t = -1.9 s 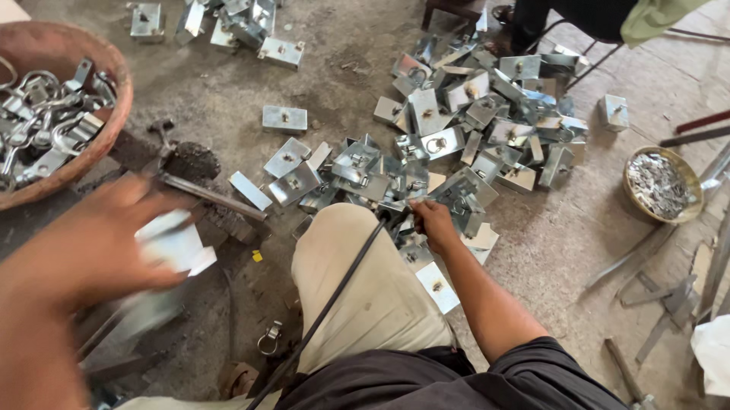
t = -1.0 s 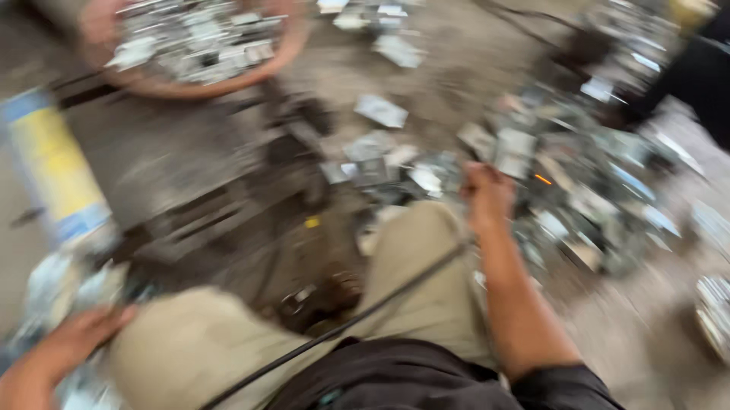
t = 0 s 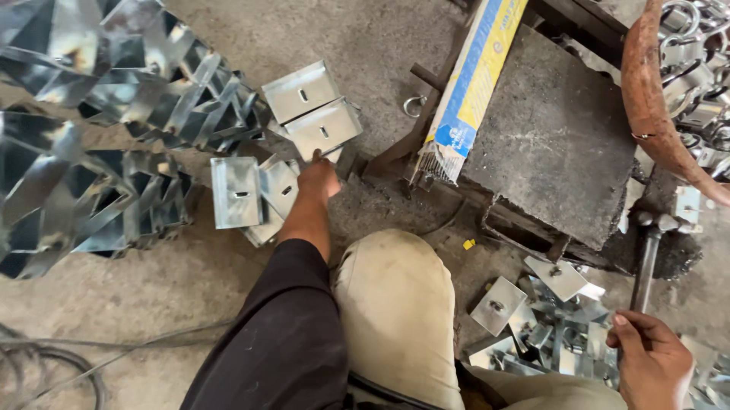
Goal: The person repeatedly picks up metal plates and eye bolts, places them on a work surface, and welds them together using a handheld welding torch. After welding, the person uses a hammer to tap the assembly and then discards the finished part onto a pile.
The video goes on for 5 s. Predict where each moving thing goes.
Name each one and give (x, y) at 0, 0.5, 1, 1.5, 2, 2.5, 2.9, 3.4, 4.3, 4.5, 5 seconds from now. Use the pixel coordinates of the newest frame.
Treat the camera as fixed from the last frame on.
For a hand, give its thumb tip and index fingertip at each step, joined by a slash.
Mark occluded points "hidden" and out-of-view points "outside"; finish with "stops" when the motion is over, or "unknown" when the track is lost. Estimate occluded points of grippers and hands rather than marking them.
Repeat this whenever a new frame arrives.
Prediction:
slotted galvanized metal plate: (324, 130) (318, 173) (538, 204) (552, 220) (550, 217) (550, 217) (550, 217) (552, 224) (522, 213) (513, 213) (519, 202)
steel ring with flat tab: hidden hidden hidden hidden (722, 150) outside (576, 199) (576, 202) (554, 189) (542, 189) (526, 187)
ball-peen hammer: (647, 260) (647, 260) (647, 260) (647, 260) (647, 260) (647, 260) (647, 260) (640, 255) outside (612, 305) outside
left hand: (331, 183)/(325, 161) (290, 180)/(293, 183) (493, 224)/(476, 212) (576, 235)/(550, 215) (728, 177)/(726, 140) outside (591, 181)/(600, 175) (597, 187)/(608, 179) (581, 172)/(581, 165) (562, 182)/(566, 171) (536, 154)/(546, 140)
right hand: (618, 319)/(616, 319) (623, 307)/(621, 306) (610, 283)/(607, 275) (537, 276)/(550, 254) (549, 270)/(552, 243) (601, 276)/(627, 259) (589, 270)/(650, 265) (608, 278)/(622, 272) outside (573, 311)/(567, 307) (670, 305)/(674, 302)

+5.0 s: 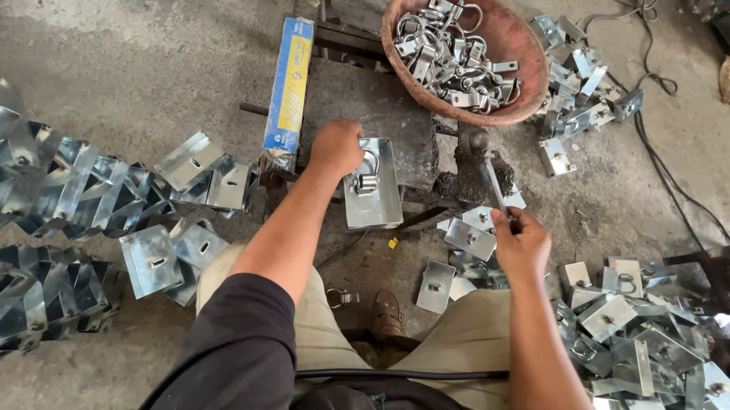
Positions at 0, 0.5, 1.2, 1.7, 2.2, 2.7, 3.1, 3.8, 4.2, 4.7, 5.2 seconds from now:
slotted galvanized metal plate: (372, 186) (378, 141) (362, 138) (368, 135) (368, 137) (370, 136) (371, 134) stops
steel ring with flat tab: (365, 171) (376, 109) (364, 130) (369, 131) (370, 131) (373, 129) (373, 127) (378, 128) stops
ball-peen hammer: (493, 184) (476, 189) (487, 198) stops
black welding electrode holder with cable: hidden hidden (539, 369) (570, 268) (467, 193) (442, 186) (439, 187) (438, 191) stops
left hand: (359, 145)/(360, 133) (373, 147)/(361, 153) (366, 133)/(364, 124) (366, 125)/(361, 123) (368, 125)/(365, 121) (369, 125)/(368, 123) (371, 122)/(369, 120) (376, 121)/(373, 117) stops
right hand: (495, 214)/(503, 212) (468, 220)/(479, 205) (540, 335)/(526, 341) (571, 270)/(554, 256) (487, 198)/(458, 197) (421, 212)/(441, 188) (419, 211)/(439, 190) (415, 214)/(438, 193) (413, 214)/(439, 192) (411, 215)/(436, 190) (409, 214)/(433, 191)

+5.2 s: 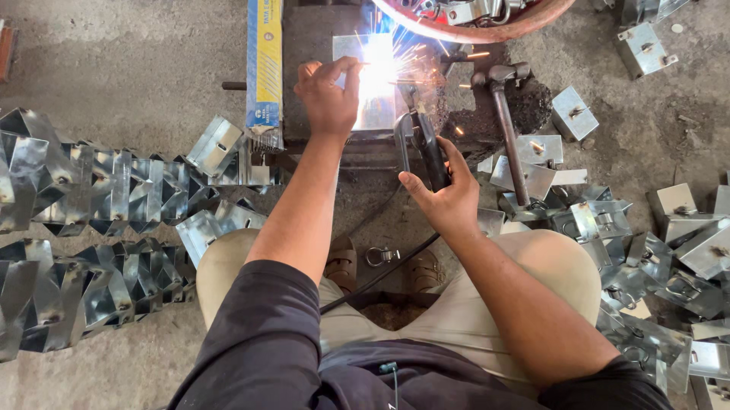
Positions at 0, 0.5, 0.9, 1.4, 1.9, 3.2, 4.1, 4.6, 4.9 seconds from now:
slotted galvanized metal plate: (365, 82) (364, 77) (365, 83) (357, 96) (346, 86) (370, 115) (370, 111) stops
steel ring with flat tab: (366, 75) (365, 69) (366, 77) (356, 88) (339, 108) (370, 111) hidden hidden hidden
black welding electrode holder with cable: (424, 146) (431, 138) (455, 121) (468, 119) (513, 128) (454, 154) (428, 163) stops
left hand: (359, 68)/(359, 66) (355, 56)/(352, 50) (359, 71)/(357, 69) (382, 132)/(318, 106) (292, 132)/(336, 109) (324, 160)/(316, 80) stops
right hand: (401, 175)/(435, 140) (411, 171)/(443, 133) (436, 151)/(460, 128) (469, 142)/(459, 142) (519, 149)/(495, 147) (438, 179)/(466, 139) (413, 191)/(442, 143) stops

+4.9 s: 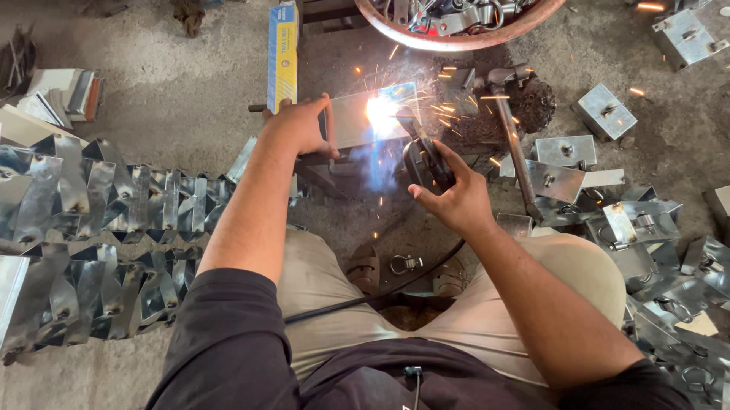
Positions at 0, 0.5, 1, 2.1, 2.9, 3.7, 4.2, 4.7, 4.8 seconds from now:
slotted galvanized metal plate: (373, 115) (372, 116) (370, 116) (370, 116) (370, 116) (370, 116) (366, 113) (335, 109) (342, 129)
steel ring with flat tab: hidden hidden (373, 117) hidden hidden hidden (355, 116) (342, 107) (350, 134)
black welding electrode holder with cable: (427, 161) (427, 161) (470, 136) (343, 178) (345, 178) (351, 185) (645, 236) (634, 325) (648, 328)
left hand: (334, 163)/(324, 93) (332, 162)/(323, 95) (345, 163)/(317, 96) (425, 259)/(442, 228) (431, 255)/(447, 215) (425, 249)/(434, 220) (339, 153)/(299, 98) (334, 152)/(328, 117) (356, 166)/(366, 123)
right hand: (412, 189)/(438, 142) (414, 189)/(431, 142) (470, 157)/(471, 133) (372, 202)/(375, 168) (373, 199)/(377, 166) (379, 193)/(388, 153) outside/(652, 216) (644, 315)/(606, 332) (665, 323)/(635, 337)

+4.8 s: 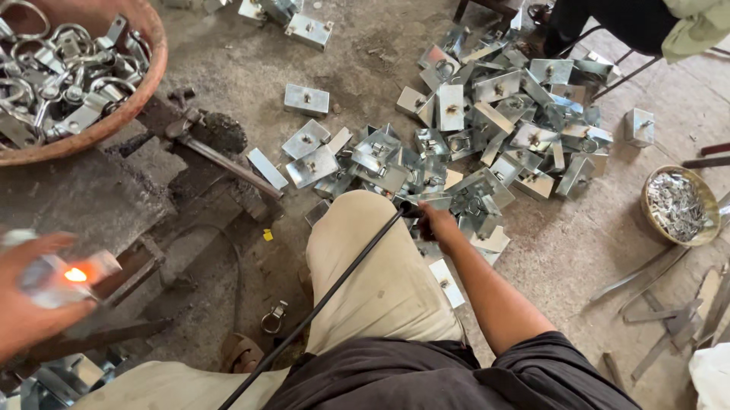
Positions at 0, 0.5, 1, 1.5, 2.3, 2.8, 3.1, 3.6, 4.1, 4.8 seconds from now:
slotted galvanized metal plate: (71, 278) (493, 43) (434, 66) hidden hidden hidden hidden hidden hidden hidden
steel ring with flat tab: (75, 274) (507, 38) hidden hidden hidden hidden hidden hidden hidden hidden
slotted galvanized metal plate: hidden hidden hidden outside outside (88, 300) (138, 264) (158, 263) stops
steel ring with flat tab: hidden hidden hidden hidden hidden hidden hidden hidden (134, 86) (139, 246)
black welding electrode holder with cable: (415, 213) (419, 195) stops
left hand: (112, 294)/(90, 253) (419, 125)/(389, 55) (153, 363)/(132, 335) outside outside (103, 334)/(102, 342) (159, 234)/(148, 243) (156, 101)/(117, 91) (149, 89)/(116, 92) (106, 236)/(115, 234)
right hand: (422, 203)/(421, 224) (440, 195)/(440, 202) (412, 157)/(411, 160) (266, 204)/(264, 203) (234, 208)/(235, 205) (219, 212)/(216, 209) (224, 238)/(223, 228) (200, 255)/(201, 239) (229, 210)/(225, 200) (228, 226)/(222, 203)

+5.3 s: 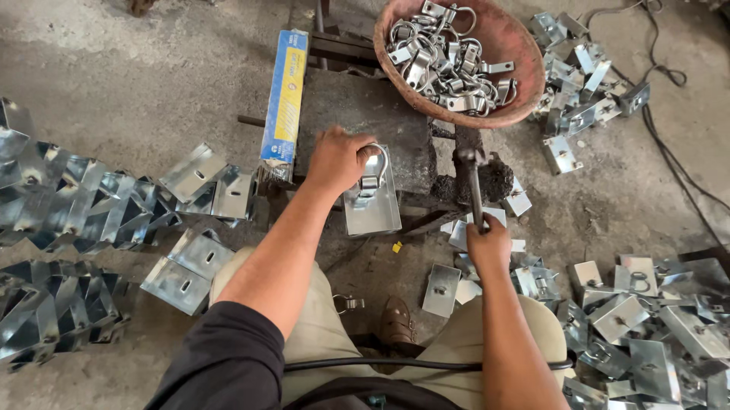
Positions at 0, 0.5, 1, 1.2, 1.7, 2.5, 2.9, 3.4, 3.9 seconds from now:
slotted galvanized metal plate: (371, 194) (374, 194) (373, 185) (376, 188) (371, 202) (379, 155) (370, 141) (359, 140) (357, 139)
steel ring with flat tab: (371, 171) (375, 169) (372, 165) (375, 170) (381, 186) (410, 161) (379, 140) (363, 134) (360, 132)
ball-peen hammer: (474, 191) (710, 343) (507, 225) (599, 287) (480, 218) (453, 212) (495, 208) (479, 204) (479, 204)
left hand: (376, 150)/(370, 140) (378, 145)/(381, 139) (375, 146)/(377, 133) (370, 148)/(365, 126) (381, 174)/(384, 169) (375, 133)/(373, 135) (373, 205)/(375, 180) (368, 130)/(367, 125) (361, 129)/(361, 124)
right hand: (471, 224)/(481, 215) (666, 341)/(689, 309) (494, 274)/(484, 269) (516, 304)/(525, 273) (461, 255)/(460, 248) (454, 246)/(464, 223) (497, 238)/(501, 215) (484, 226)/(495, 212) (532, 330)/(515, 341)

